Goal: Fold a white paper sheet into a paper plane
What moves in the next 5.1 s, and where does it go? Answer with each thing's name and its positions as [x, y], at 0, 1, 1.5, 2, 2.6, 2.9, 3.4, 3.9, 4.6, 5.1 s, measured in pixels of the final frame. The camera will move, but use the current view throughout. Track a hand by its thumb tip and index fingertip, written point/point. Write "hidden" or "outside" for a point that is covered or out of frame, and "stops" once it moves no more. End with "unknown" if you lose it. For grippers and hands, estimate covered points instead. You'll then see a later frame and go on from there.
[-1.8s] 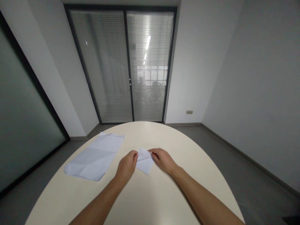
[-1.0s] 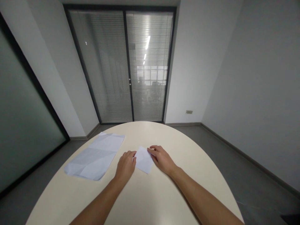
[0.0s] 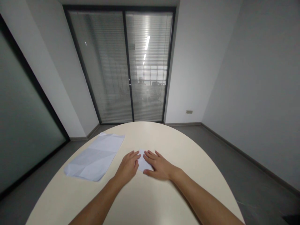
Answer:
folded white paper boat: [143, 162] [144, 163] [144, 161] [144, 158] [143, 159] [143, 160] [142, 157] [142, 156] [141, 153] [145, 152]
left hand: [136, 161]/[141, 155] [141, 163]/[146, 158] [140, 161]/[140, 165] [141, 161]/[142, 158] [143, 165]/[142, 159] [144, 167]/[143, 160] [141, 167]/[144, 160] [141, 165]/[145, 159] [139, 160]/[144, 158] [137, 155]/[140, 155]
right hand: [145, 173]/[143, 155] [145, 174]/[143, 154] [145, 175]/[144, 154] [148, 161]/[147, 153] [150, 159]/[146, 158] [150, 159]/[146, 155] [149, 160]/[146, 158] [150, 161]/[146, 158] [148, 160]/[147, 157] [152, 152]/[150, 151]

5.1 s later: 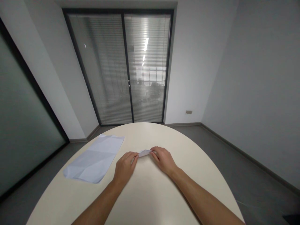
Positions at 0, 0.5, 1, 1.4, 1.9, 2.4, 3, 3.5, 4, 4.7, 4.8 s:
folded white paper boat: [144, 153] [144, 155] [145, 161] [146, 165] [147, 164] [144, 160] [143, 156] stops
left hand: [137, 156]/[139, 156] [134, 153]/[133, 151] [136, 159]/[139, 154] [142, 169]/[146, 162] [144, 173]/[147, 162] [143, 170]/[142, 158] [142, 167]/[142, 162] [139, 161]/[141, 162] [137, 159]/[139, 155] stops
right hand: [151, 152]/[150, 152] [153, 149]/[152, 146] [153, 154]/[151, 150] [149, 161]/[144, 152] [151, 161]/[146, 154] [152, 167]/[145, 159] [150, 160]/[148, 160] [152, 158]/[150, 159] [151, 156]/[148, 155] [153, 158]/[146, 154] [153, 159]/[146, 157]

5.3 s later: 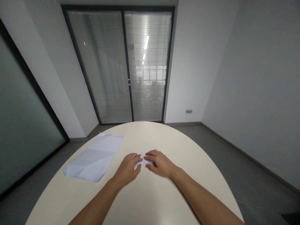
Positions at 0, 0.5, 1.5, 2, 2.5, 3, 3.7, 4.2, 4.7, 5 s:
right hand: [147, 166]/[143, 159] [147, 164]/[141, 160] [148, 162]/[143, 157] [148, 162]/[144, 158] [148, 163]/[144, 160] [147, 164]/[144, 160] [147, 166]/[143, 155] [147, 165]/[148, 152] [147, 162]/[145, 159] [146, 162]/[145, 158]

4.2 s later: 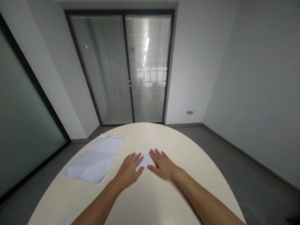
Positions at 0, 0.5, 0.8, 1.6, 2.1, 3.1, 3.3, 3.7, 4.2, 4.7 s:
left hand: [142, 167]/[144, 157] [143, 168]/[144, 158] [142, 164]/[144, 162] [138, 158]/[137, 150] [139, 158]/[141, 151] [143, 167]/[149, 165] [141, 163]/[145, 162] [142, 165]/[146, 163] [144, 166]/[148, 164] [142, 164]/[146, 161]
right hand: [148, 166]/[149, 153] [147, 163]/[146, 160] [147, 163]/[146, 160] [149, 157]/[147, 154] [151, 155]/[147, 151] [149, 161]/[144, 158] [149, 163]/[144, 159] [149, 164]/[146, 163] [148, 168]/[144, 160] [149, 169]/[144, 156]

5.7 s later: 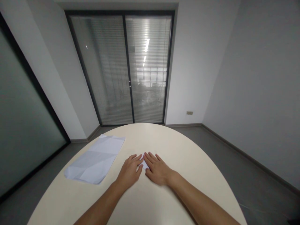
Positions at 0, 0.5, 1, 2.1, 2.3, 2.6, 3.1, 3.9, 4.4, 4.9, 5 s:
folded white paper boat: [144, 164] [145, 163] [145, 162] [143, 159] [143, 159] [145, 161] [143, 152] [145, 155] [144, 161] stops
left hand: [141, 164]/[145, 157] [141, 165]/[145, 160] [142, 166]/[144, 158] [140, 158]/[142, 158] [140, 157]/[142, 158] [137, 155]/[139, 156] [131, 151]/[131, 151] [134, 155]/[135, 154] [142, 162]/[145, 159] [140, 163]/[145, 163] [140, 163]/[145, 162]
right hand: [146, 169]/[143, 156] [145, 168]/[144, 155] [148, 168]/[144, 157] [146, 157]/[144, 156] [146, 156]/[144, 155] [149, 152]/[147, 153] [156, 147]/[155, 145] [151, 161]/[148, 147] [149, 161]/[146, 161] [148, 163]/[143, 163] [149, 162]/[144, 162]

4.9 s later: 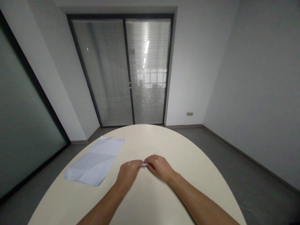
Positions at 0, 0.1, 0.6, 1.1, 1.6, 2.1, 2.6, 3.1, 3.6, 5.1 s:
folded white paper boat: [144, 164] [145, 163] [145, 164] [144, 165] [144, 162] [164, 145] [172, 139] [175, 136] stops
creased white paper sheet: [96, 161] [96, 161] [96, 161] [96, 161] [96, 161] [96, 161] [96, 161] [96, 161] [94, 161] [126, 157]
left hand: [140, 165]/[145, 165] [140, 165]/[145, 163] [139, 168]/[146, 162] [143, 171]/[145, 160] [142, 171]/[143, 157] [143, 173]/[142, 159] [142, 172]/[142, 159] [136, 165]/[137, 157] [116, 157]/[113, 150] [136, 161]/[137, 164]
right hand: [149, 165]/[144, 165] [149, 163]/[144, 163] [151, 167]/[143, 158] [147, 173]/[145, 158] [153, 165]/[145, 163] [167, 154]/[166, 151] [171, 149]/[174, 143] [170, 146]/[177, 140] [168, 149]/[169, 141] [163, 146]/[161, 142]

